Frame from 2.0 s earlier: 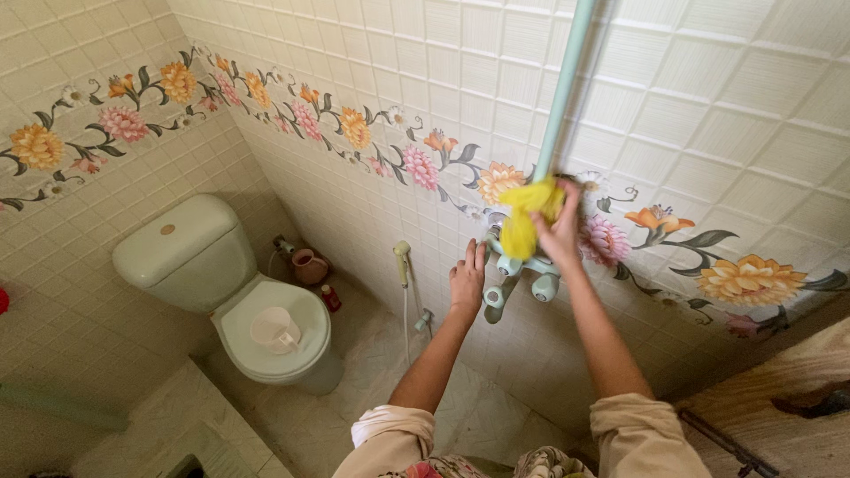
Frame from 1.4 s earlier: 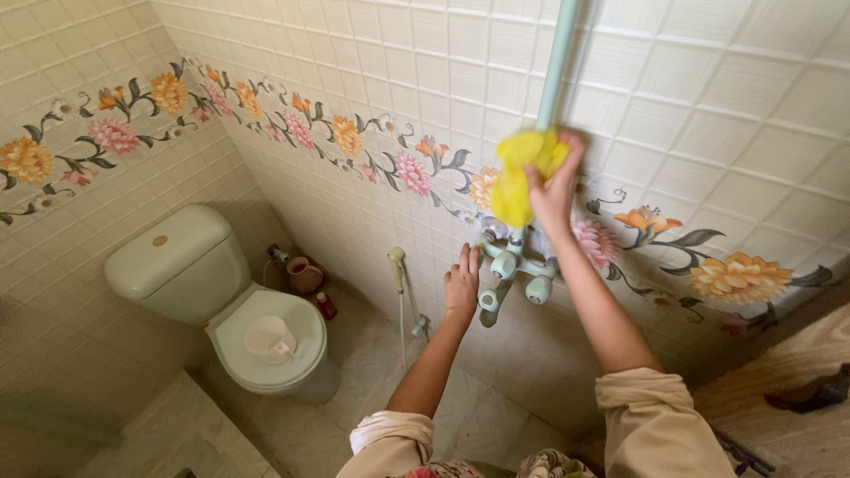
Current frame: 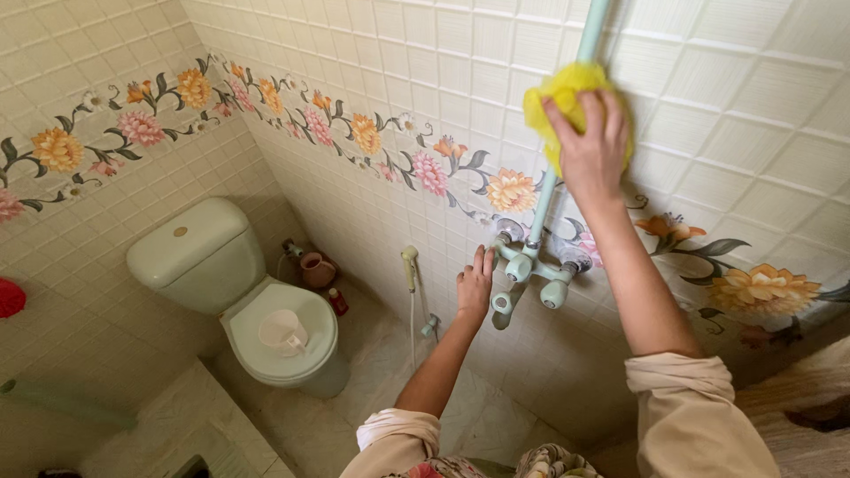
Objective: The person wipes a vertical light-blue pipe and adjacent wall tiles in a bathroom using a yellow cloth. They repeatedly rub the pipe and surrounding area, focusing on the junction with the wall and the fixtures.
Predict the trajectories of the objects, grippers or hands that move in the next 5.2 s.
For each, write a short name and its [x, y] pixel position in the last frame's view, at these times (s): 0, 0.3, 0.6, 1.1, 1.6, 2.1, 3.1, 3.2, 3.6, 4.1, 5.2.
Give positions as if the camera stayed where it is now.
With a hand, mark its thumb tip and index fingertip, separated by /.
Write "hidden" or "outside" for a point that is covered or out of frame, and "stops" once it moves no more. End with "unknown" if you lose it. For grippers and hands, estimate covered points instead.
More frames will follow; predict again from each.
yellow cleaning cloth: [568, 109] [540, 203] [542, 192] [539, 209] [575, 63] [551, 202] [551, 123] [545, 150] [542, 170] [562, 109] [554, 191]
right hand: [569, 119]/[547, 104] [533, 215]/[517, 203] [540, 198]/[525, 192] [549, 211]/[529, 206] [598, 71]/[571, 63] [538, 217]/[514, 203] [561, 118]/[588, 91] [556, 148]/[584, 124] [555, 168]/[584, 138] [577, 104]/[618, 60] [567, 193]/[577, 166]

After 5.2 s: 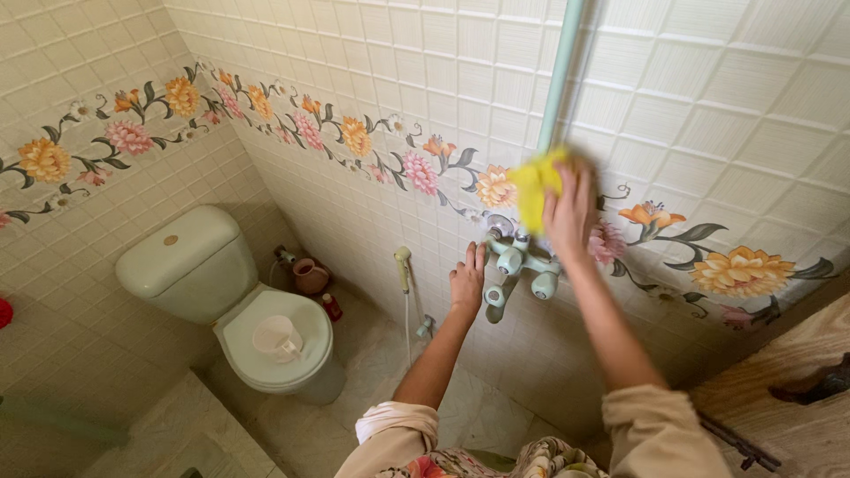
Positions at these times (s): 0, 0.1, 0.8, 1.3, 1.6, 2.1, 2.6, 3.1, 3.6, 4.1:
yellow cleaning cloth: [538, 186] [549, 141] [543, 166] [537, 153] [525, 184] [528, 234] [512, 261] [518, 262] [515, 263] [546, 236]
left hand: [470, 279]/[478, 243] [470, 280]/[478, 243] [470, 280]/[478, 244] [467, 280]/[475, 242] [468, 280]/[476, 241] [472, 277]/[476, 240] [513, 298]/[480, 271] stops
right hand: [551, 187]/[559, 161] [556, 149]/[553, 126] [517, 196]/[506, 176] [531, 179]/[511, 166] [530, 202]/[508, 191] [547, 246]/[522, 233] [521, 265]/[505, 251] [527, 271]/[512, 258] [533, 262]/[512, 250] [561, 242]/[545, 228]

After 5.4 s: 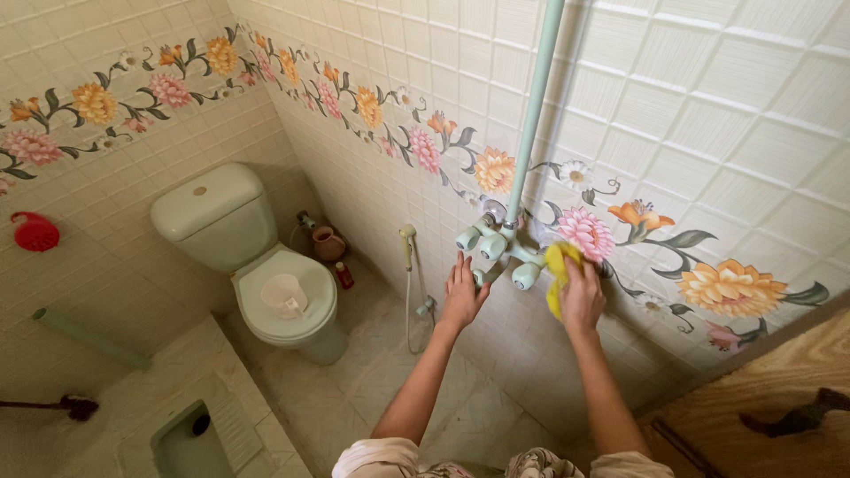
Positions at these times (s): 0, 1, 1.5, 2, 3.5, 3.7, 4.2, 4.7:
yellow cleaning cloth: [560, 272] [558, 300] [555, 290] [547, 251] [554, 278] [566, 262] [533, 245] [540, 242]
right hand: [567, 285]/[567, 258] [563, 307]/[571, 277] [564, 291]/[550, 241] [552, 256]/[545, 228] [569, 278]/[568, 261] [572, 272]/[571, 255] [542, 250]/[533, 235] [533, 238]/[519, 226]

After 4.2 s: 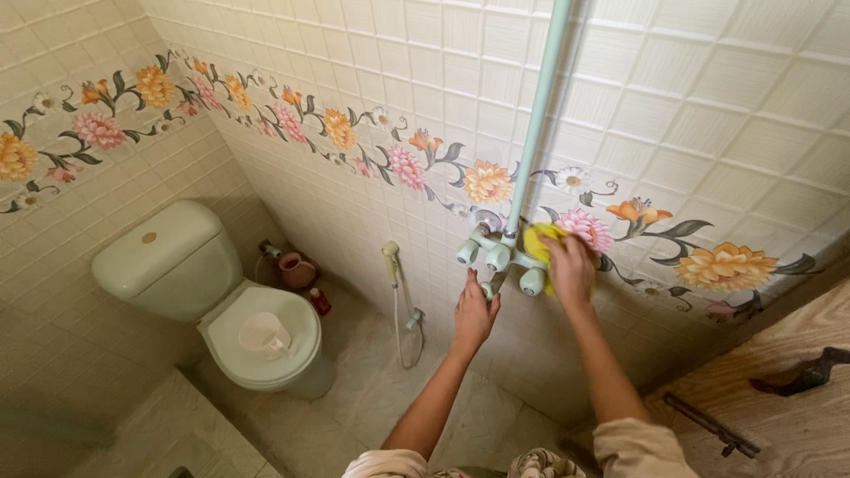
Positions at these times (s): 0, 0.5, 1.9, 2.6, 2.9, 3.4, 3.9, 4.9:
yellow cleaning cloth: [545, 248] [549, 243] [558, 260] [556, 251] [550, 250] [550, 261] [560, 269] [562, 266]
right hand: [554, 252]/[543, 238] [542, 241]/[526, 231] [566, 258]/[556, 244] [557, 244]/[545, 235] [555, 247]/[543, 236] [542, 259]/[534, 252] [559, 265]/[548, 256] [564, 263]/[545, 253]

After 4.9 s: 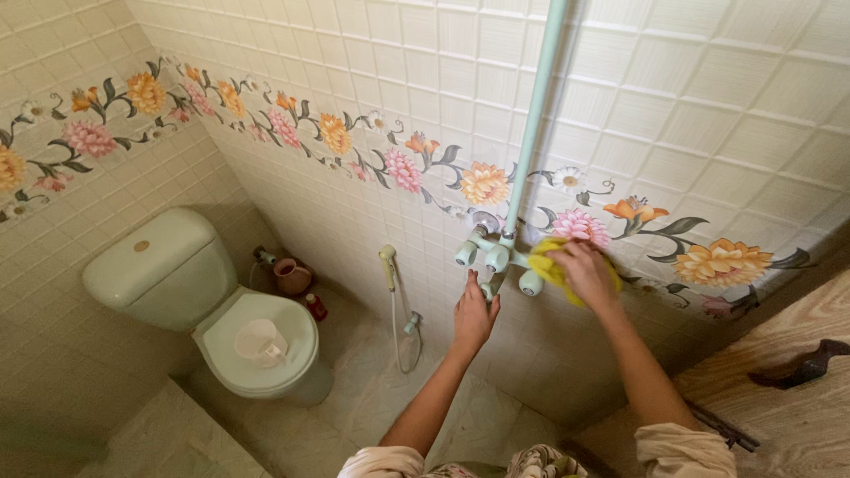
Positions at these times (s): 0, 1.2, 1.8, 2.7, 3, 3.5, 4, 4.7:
left hand: [497, 299]/[470, 271] [499, 302]/[475, 274] [498, 299]/[473, 273] [515, 289]/[487, 258] [523, 258]/[493, 227] [521, 259]/[492, 228] [483, 239]/[460, 216] [487, 242]/[464, 214]
right hand: [564, 263]/[545, 253] [557, 268]/[549, 256] [559, 261]/[546, 250] [546, 267]/[536, 258] [542, 255]/[534, 248] [545, 256]/[531, 247] [547, 253]/[533, 245] [538, 265]/[527, 259]

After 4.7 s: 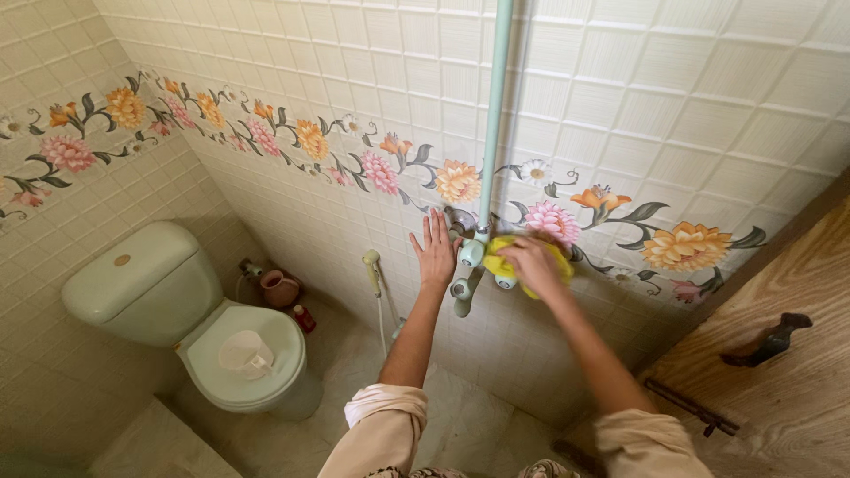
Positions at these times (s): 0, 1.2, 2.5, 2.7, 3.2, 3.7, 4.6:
yellow cleaning cloth: [521, 262] [538, 264] [526, 255] [534, 279] [530, 254] [532, 291] [537, 270]
left hand: [461, 239]/[439, 213] [459, 239]/[437, 215] [472, 275]/[441, 252] stops
right hand: [508, 259]/[498, 253] [539, 258]/[527, 246] [529, 248]/[524, 238] [545, 267]/[546, 255] [537, 252]/[535, 237] [544, 282]/[550, 267] [541, 264]/[539, 244]

